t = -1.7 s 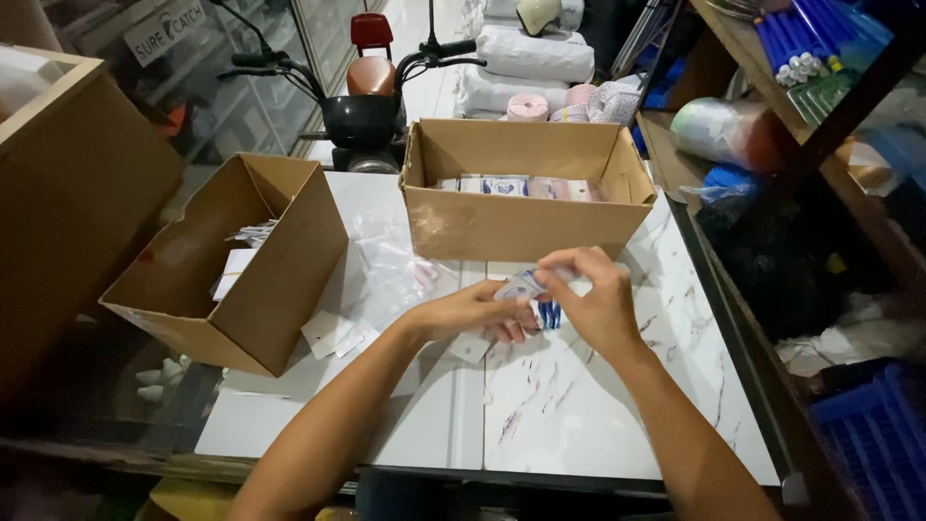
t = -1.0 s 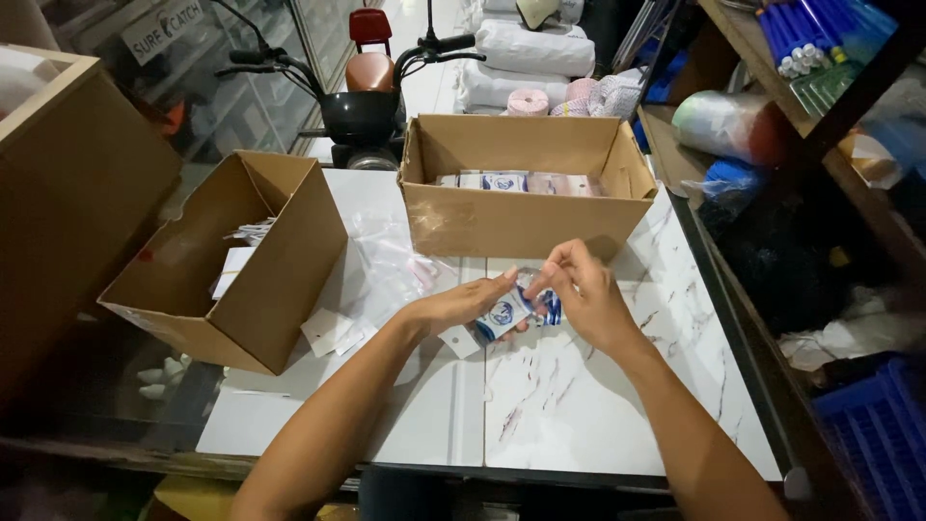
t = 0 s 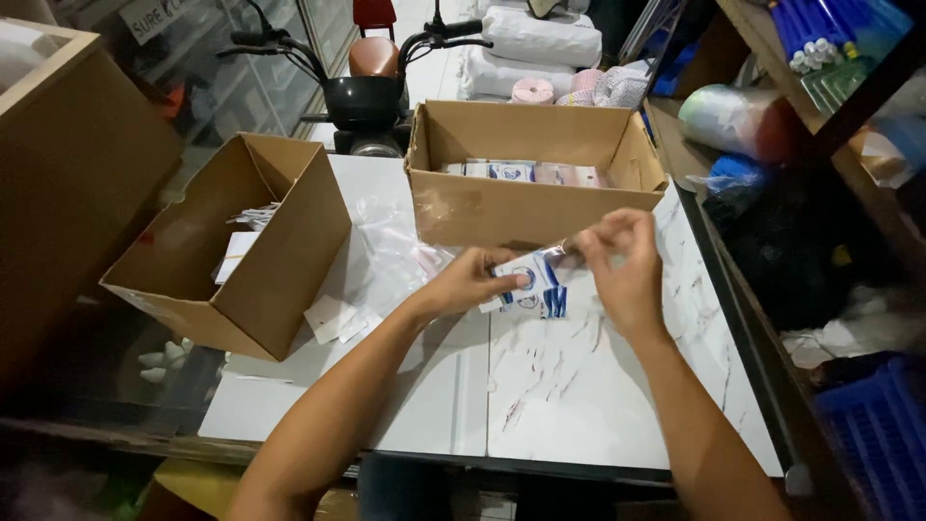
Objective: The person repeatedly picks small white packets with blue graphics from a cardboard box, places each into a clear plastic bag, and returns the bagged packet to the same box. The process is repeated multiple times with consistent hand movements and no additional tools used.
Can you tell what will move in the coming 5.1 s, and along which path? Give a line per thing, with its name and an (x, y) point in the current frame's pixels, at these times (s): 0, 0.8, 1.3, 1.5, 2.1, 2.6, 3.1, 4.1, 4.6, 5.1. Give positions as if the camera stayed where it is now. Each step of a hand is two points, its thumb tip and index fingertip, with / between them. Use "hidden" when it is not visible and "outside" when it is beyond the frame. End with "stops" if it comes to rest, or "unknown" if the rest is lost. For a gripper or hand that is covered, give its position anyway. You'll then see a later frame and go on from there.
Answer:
white packet with blue graphics: (531, 301) (531, 301) (531, 301) (531, 301) (531, 301) (531, 301) (522, 296) (526, 294) (585, 198) (551, 224)
clear plastic bag with white header: hidden hidden hidden (380, 303) (420, 265) (517, 269) (479, 256) (502, 240) (510, 261) (499, 266)
left hand: (535, 287)/(528, 286) (556, 471)/(577, 481) (561, 477)/(580, 488) (562, 472)/(579, 486) (575, 411)/(590, 420) (544, 275)/(546, 228) (495, 230)/(496, 213) (507, 226)/(501, 207) (524, 245)/(515, 207) (523, 243)/(511, 205)
right hand: (585, 235)/(609, 220) (539, 138)/(550, 104) (377, 291)/(356, 277) (389, 275)/(387, 281) (451, 240)/(440, 237) (549, 264)/(545, 241) (540, 322)/(544, 288) (512, 289)/(508, 265) (602, 205)/(616, 200) (571, 218)/(587, 204)

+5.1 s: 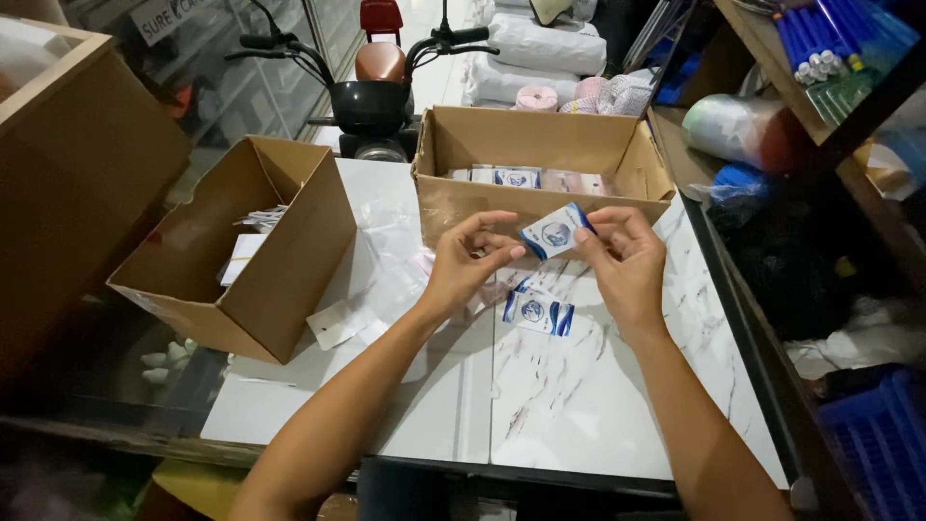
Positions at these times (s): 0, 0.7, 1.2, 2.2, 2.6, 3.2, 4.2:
white packet with blue graphics: (556, 233) (508, 252) (531, 272) (512, 289) (505, 298) (521, 296) hidden
clear plastic bag with white header: (503, 275) (493, 273) (518, 293) (503, 298) (498, 304) (512, 303) hidden
left hand: (528, 252)/(517, 214) (518, 246)/(508, 212) (538, 272)/(546, 288) (517, 245)/(525, 308) (520, 241)/(526, 317) (538, 291)/(532, 298) (568, 484)/(585, 497)
right hand: (577, 229)/(593, 215) (530, 261)/(539, 247) (555, 258)/(555, 254) (556, 251)/(560, 251) (549, 253)/(553, 256) (540, 287)/(550, 216) (421, 264)/(418, 262)

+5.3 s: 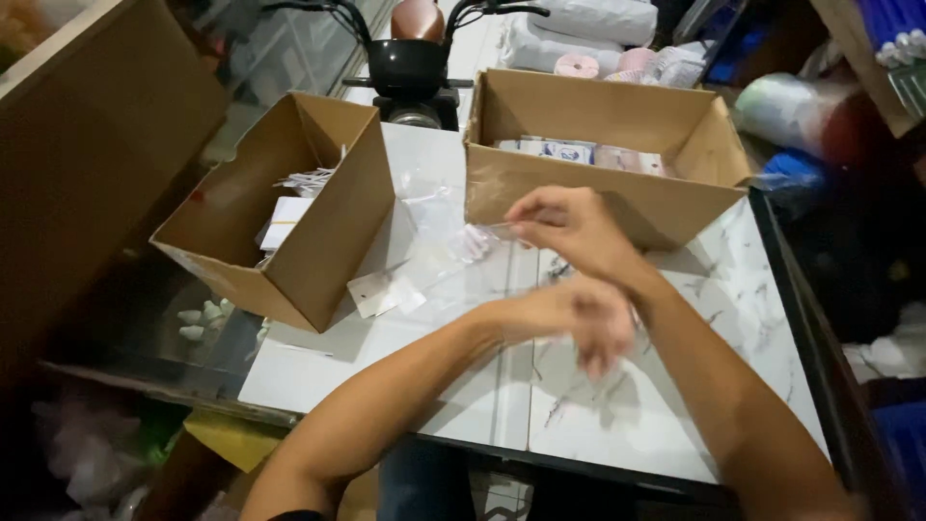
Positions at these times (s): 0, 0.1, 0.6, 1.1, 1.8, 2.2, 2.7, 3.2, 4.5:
clear plastic bag with white header: (475, 246) (565, 253) (551, 242) (562, 239) (535, 236) (541, 231) (557, 234) (561, 252) (555, 266)
white packet with blue graphics: hidden hidden hidden hidden (626, 239) (600, 270) (633, 222) (636, 210) (573, 249)
white packet with blue graphics: (588, 304) (588, 304) (579, 292) (576, 292) (609, 263) (580, 306) stops
left hand: (620, 331)/(627, 343) (607, 251)/(606, 241) (585, 239)/(587, 217) (573, 235)/(570, 213) (549, 214)/(542, 190) (552, 217)/(545, 192) (565, 225)/(554, 191) (588, 251)/(579, 202) (586, 249)/(580, 206)
right hand: (511, 237)/(507, 220) (567, 239)/(552, 217) (585, 305)/(589, 268) (578, 319)/(580, 278) (621, 250)/(626, 216) (613, 268)/(607, 251) (660, 229)/(675, 205) (664, 223)/(682, 206) (594, 257)/(600, 236)

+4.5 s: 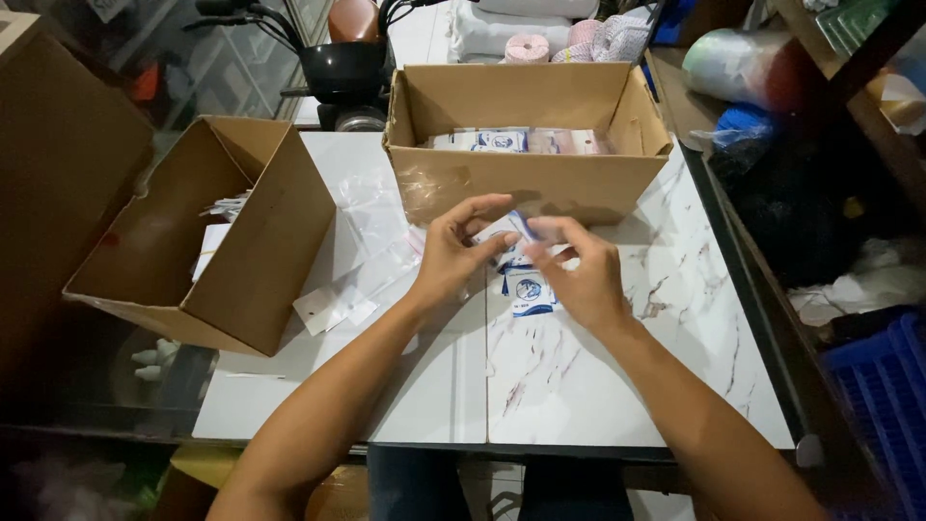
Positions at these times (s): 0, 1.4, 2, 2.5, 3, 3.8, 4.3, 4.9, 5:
clear plastic bag with white header: (491, 258) (494, 292) (514, 266) (526, 109) hidden hidden hidden hidden hidden
white packet with blue graphics: (505, 239) (502, 285) (524, 264) (538, 108) hidden hidden hidden hidden hidden
clear plastic bag with white header: hidden hidden hidden hidden hidden (386, 280) (408, 243) (390, 275) (388, 273)
left hand: (519, 236)/(508, 194) (515, 234)/(538, 293) (526, 273)/(533, 265) (556, 306)/(538, 300) (559, 357)/(546, 341) (393, 132)/(402, 174) (425, 231)/(419, 227) (377, 228)/(394, 219) (354, 217)/(370, 206)
right hand: (523, 244)/(529, 222) (554, 236)/(552, 236) (545, 262)/(564, 184) (562, 93)/(575, 77) (422, 279)/(413, 265) (407, 275)/(411, 263) (446, 212)/(439, 167) (415, 296)/(421, 269) (412, 290)/(415, 260)

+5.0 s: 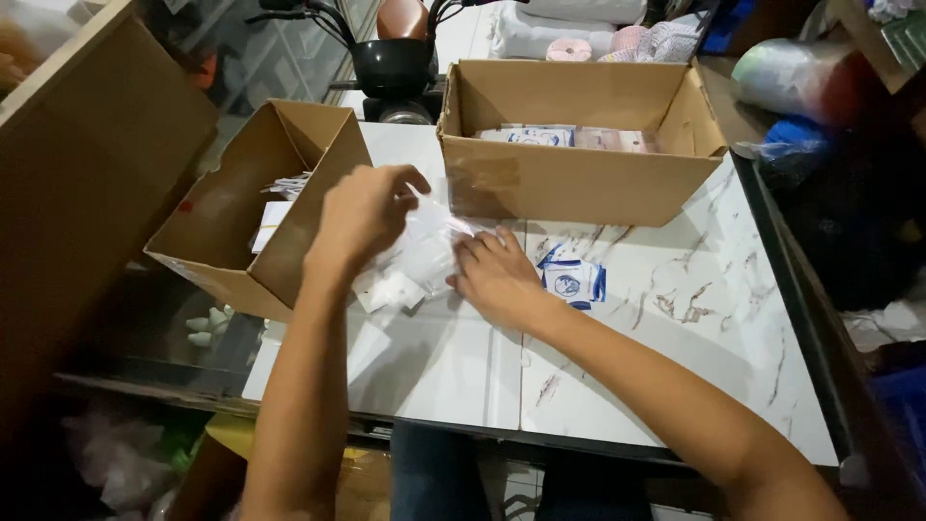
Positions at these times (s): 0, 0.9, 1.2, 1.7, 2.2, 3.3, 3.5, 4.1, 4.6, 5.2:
white packet with blue graphics: (569, 284) (568, 285) (570, 280) (621, 216) (588, 243) (567, 256) (570, 251) (566, 254) (565, 259) (562, 265)
clear plastic bag with white header: (431, 260) (524, 268) (524, 268) (539, 273) (536, 268) (544, 270) (547, 267) (544, 273) stops
left hand: (407, 201)/(423, 193) (555, 231)/(552, 206) (556, 234)/(548, 200) (567, 250)/(562, 211) (568, 255)/(564, 208) (569, 253)/(570, 217) (567, 250)/(569, 213) (572, 280)/(569, 286) (573, 280)/(569, 289) (564, 229)/(580, 284)
right hand: (454, 278)/(458, 250) (570, 307)/(572, 260) (571, 310)/(573, 254) (627, 222)/(647, 195) (605, 238)/(599, 217) (614, 234)/(594, 228) (594, 243)/(598, 232) (600, 240)/(600, 244) (601, 239)/(604, 241) (590, 250)/(598, 242)

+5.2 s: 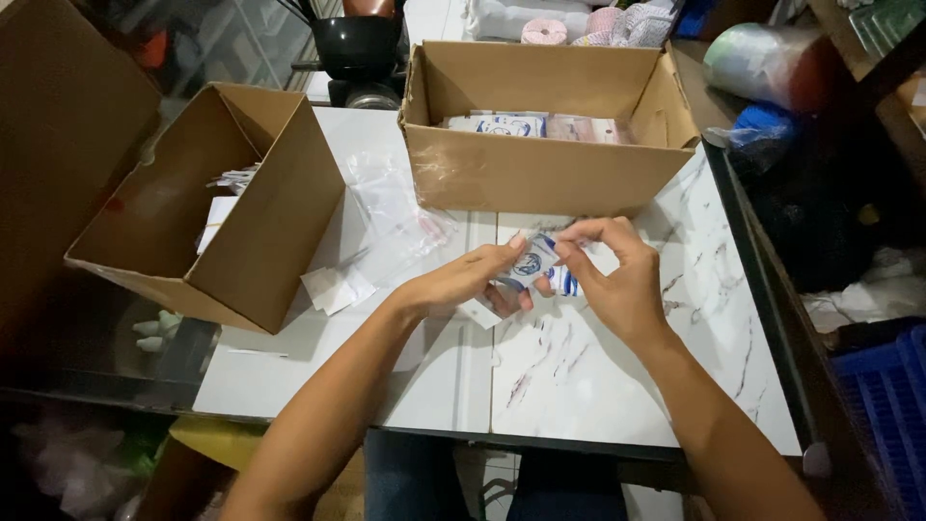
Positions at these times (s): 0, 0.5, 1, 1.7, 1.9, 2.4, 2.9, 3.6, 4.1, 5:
white packet with blue graphics: (528, 263) (523, 273) (519, 277) (532, 268) (589, 185) hidden hidden hidden hidden hidden
clear plastic bag with white header: (511, 279) (506, 285) (505, 286) (522, 273) (572, 179) hidden hidden hidden hidden hidden
clear plastic bag with white header: hidden hidden hidden hidden hidden hidden (406, 257) (428, 224) (447, 234) (490, 261)
white packet with blue graphics: (561, 281) (561, 281) (561, 281) (561, 281) (561, 281) (561, 281) (561, 281) (561, 281) (536, 267) (560, 249)
left hand: (529, 227)/(548, 283) (529, 234)/(544, 292) (534, 240)/(541, 291) (535, 263)/(546, 245) (440, 174)/(459, 188) (314, 141)/(344, 180) (339, 141)/(365, 172) (447, 207)/(434, 162) (464, 184)/(478, 197) (523, 240)/(519, 206)
right hand: (558, 247)/(565, 239) (564, 245)/(568, 243) (558, 248)/(567, 246) (554, 259)/(568, 207) (626, 191)/(642, 170) (501, 118)/(505, 111) (442, 251)/(425, 239) (440, 191)/(436, 182) (552, 277)/(550, 245) (573, 249)/(571, 236)

